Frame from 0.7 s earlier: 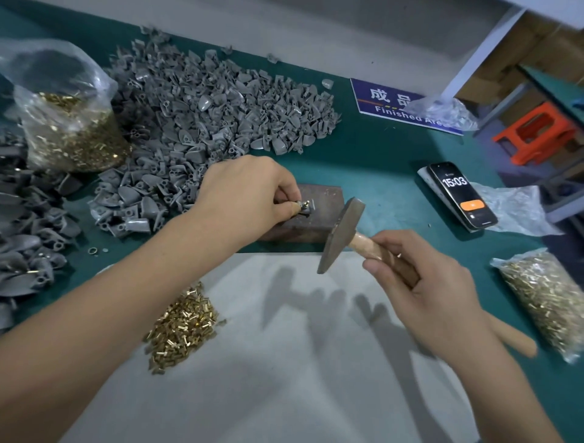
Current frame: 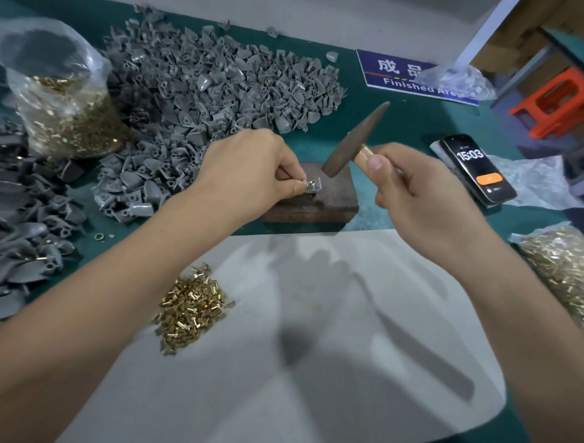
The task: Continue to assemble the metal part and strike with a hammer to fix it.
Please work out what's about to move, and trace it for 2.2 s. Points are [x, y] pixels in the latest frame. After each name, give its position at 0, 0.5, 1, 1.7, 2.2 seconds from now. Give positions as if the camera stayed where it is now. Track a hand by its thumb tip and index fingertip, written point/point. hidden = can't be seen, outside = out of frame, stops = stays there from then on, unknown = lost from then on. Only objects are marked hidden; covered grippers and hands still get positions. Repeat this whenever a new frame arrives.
hammer with wooden handle: [401, 183] [399, 170] [390, 199] [402, 205] [413, 327]
left hand: [305, 179]/[302, 178] [303, 180]/[301, 176] [304, 180]/[302, 178] [303, 181]/[299, 178] [286, 190]/[286, 180]
right hand: [373, 154]/[365, 177] [386, 138]/[380, 158] [362, 160]/[357, 178] [383, 181]/[376, 164] [341, 306]/[340, 287]

